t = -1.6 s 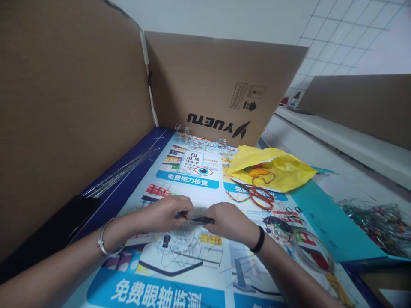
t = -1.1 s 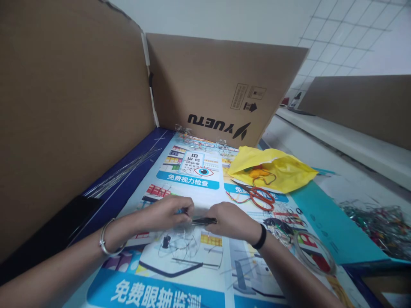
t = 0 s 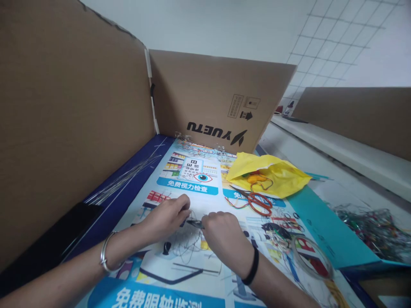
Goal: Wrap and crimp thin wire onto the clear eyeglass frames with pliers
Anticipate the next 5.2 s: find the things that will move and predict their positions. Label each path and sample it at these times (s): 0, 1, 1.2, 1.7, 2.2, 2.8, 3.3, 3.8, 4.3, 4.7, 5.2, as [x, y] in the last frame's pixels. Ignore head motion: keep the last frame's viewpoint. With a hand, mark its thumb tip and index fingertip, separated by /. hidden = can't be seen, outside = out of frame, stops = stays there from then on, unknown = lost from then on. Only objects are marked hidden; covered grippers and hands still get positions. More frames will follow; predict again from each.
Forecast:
left hand: [187, 210]/[186, 213] [185, 209]/[185, 211] [184, 213]/[185, 214] [181, 213]/[184, 214] [183, 220]/[187, 225] [183, 223]/[187, 230] [182, 224]/[187, 229] [181, 224]/[186, 220] [183, 222]/[191, 221] [185, 222]/[189, 225] [183, 219]/[187, 225]
right hand: [208, 226]/[208, 230] [202, 226]/[207, 227] [203, 226]/[206, 228] [203, 227]/[208, 228] [205, 233]/[209, 231] [205, 235]/[209, 234] [200, 239]/[206, 239] [201, 235]/[207, 237] stops

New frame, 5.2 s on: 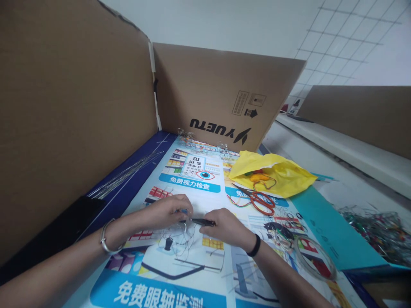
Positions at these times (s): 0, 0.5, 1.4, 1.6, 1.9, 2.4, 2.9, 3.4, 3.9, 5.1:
yellow-handled pliers: [207, 222] [206, 223] [206, 224] [206, 223] [206, 222] [206, 222] [206, 223] [206, 223] [209, 214] [214, 206]
bent silver wire frame: [182, 238] [181, 239] [180, 239] [179, 239] [178, 238] [178, 238] [179, 238] [179, 237] [187, 225] [199, 212]
left hand: [185, 215]/[189, 221] [186, 217]/[188, 222] [184, 218]/[188, 223] [184, 217]/[188, 222] [183, 216]/[187, 221] [182, 215]/[186, 222] [181, 216]/[187, 222] [181, 215]/[186, 223] [186, 206]/[191, 209] [188, 196]/[187, 204]
right hand: [202, 230]/[208, 233] [201, 231]/[210, 234] [201, 231]/[208, 232] [202, 230]/[209, 232] [201, 229]/[210, 232] [201, 230]/[209, 233] [201, 230]/[208, 232] [201, 231]/[207, 232] [206, 219]/[210, 220] [211, 207]/[215, 209]

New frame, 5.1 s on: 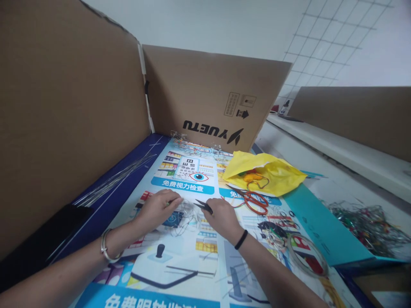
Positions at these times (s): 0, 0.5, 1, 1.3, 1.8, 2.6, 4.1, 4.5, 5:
yellow-handled pliers: [207, 208] [208, 207] [208, 208] [208, 207] [208, 206] [213, 201] [204, 213] [209, 208] [195, 225]
short thin wire piece: hidden hidden hidden hidden hidden [202, 219] [194, 212] [181, 196] [188, 204]
left hand: [180, 199]/[179, 208] [180, 196]/[182, 201] [180, 199]/[181, 197] [181, 202]/[180, 197] [203, 257]/[200, 255] [199, 231]/[196, 231] [191, 211]/[196, 217] [182, 191]/[186, 198] [182, 193]/[184, 202]
right hand: [205, 209]/[208, 211] [205, 210]/[208, 211] [204, 210]/[208, 211] [205, 210]/[208, 211] [204, 209]/[208, 210] [207, 202]/[211, 206] [197, 216]/[195, 220] [202, 206]/[194, 211] [189, 228]/[186, 254]

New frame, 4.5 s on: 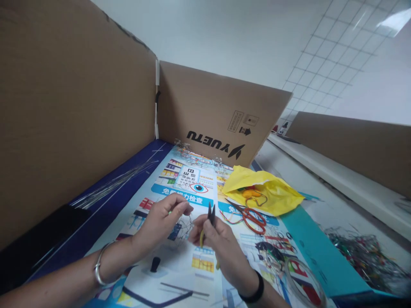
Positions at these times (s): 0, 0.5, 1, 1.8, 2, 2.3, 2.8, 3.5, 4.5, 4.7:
yellow-handled pliers: [211, 222] [196, 240] [212, 233] [212, 233] [209, 234] [209, 232] [196, 239] stops
short thin wire piece: [184, 208] [191, 216] [194, 230] [202, 226] [199, 227] [192, 214] [193, 217] [194, 220] stops
left hand: [186, 202]/[189, 210] [187, 205]/[187, 214] [193, 217]/[192, 228] [200, 224]/[203, 229] [198, 223]/[199, 232] [189, 209]/[193, 215] [192, 213]/[194, 221] [192, 220]/[191, 225] stops
right hand: [206, 220]/[196, 224] [191, 242]/[185, 271] [202, 230]/[191, 235] [204, 230]/[203, 236] [200, 231]/[201, 240] [201, 229]/[190, 243] [190, 241]/[184, 282] [186, 245]/[188, 269] [189, 243]/[190, 273] [187, 244]/[189, 277]

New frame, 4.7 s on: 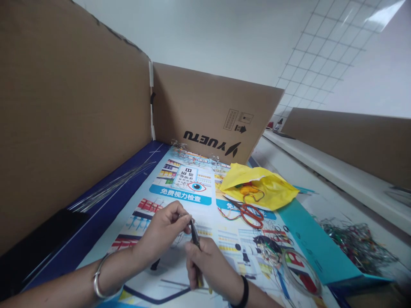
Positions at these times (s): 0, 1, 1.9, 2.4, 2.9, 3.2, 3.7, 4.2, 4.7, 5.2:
yellow-handled pliers: [195, 238] [202, 234] [191, 241] [192, 240] [193, 238] [192, 238] [192, 238] [192, 240] [192, 244] [192, 247]
short thin wire piece: [191, 219] [195, 215] [186, 218] [189, 219] [189, 219] [188, 219] [189, 219] [188, 218] [184, 219] [183, 218]
left hand: [191, 215]/[187, 220] [193, 210]/[193, 217] [188, 214]/[189, 221] [189, 214]/[187, 221] [189, 216]/[187, 224] [189, 215]/[185, 224] [188, 216]/[184, 226] [186, 217]/[188, 222] [183, 219]/[185, 222] [180, 219]/[187, 218]
right hand: [184, 240]/[188, 272] [190, 236]/[194, 268] [185, 246]/[184, 287] [184, 243]/[185, 279] [191, 241]/[189, 269] [188, 242]/[187, 270] [188, 242]/[186, 270] [183, 248]/[184, 268] [182, 253]/[187, 270] [186, 255]/[192, 267]

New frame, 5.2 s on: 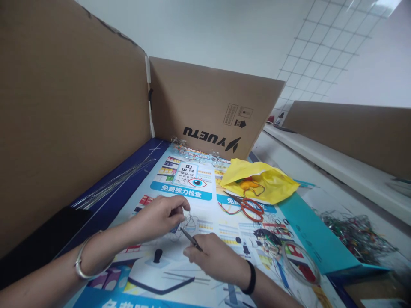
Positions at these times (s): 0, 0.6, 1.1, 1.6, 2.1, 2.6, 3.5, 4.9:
yellow-handled pliers: [193, 241] [201, 232] [211, 214] [208, 208] [206, 206] [205, 210] [205, 214] [202, 220]
bent silver wire frame: [186, 226] [186, 226] [186, 226] [186, 226] [183, 225] [184, 227] [184, 234] [181, 239]
short thin wire piece: [184, 213] [188, 218] [175, 191] [178, 196] [181, 202] [183, 208] [183, 209] [181, 211]
left hand: [181, 214]/[188, 213] [178, 222]/[187, 216] [177, 189]/[178, 193] [166, 215]/[179, 211] [174, 217]/[176, 221] [180, 208]/[178, 210] [183, 208]/[180, 211] [181, 210]/[180, 214]
right hand: [188, 249]/[193, 260] [196, 235]/[202, 239] [206, 213]/[210, 218] [203, 207]/[205, 210] [200, 205]/[204, 210] [200, 208]/[203, 212] [201, 212]/[204, 216] [201, 217]/[202, 221]

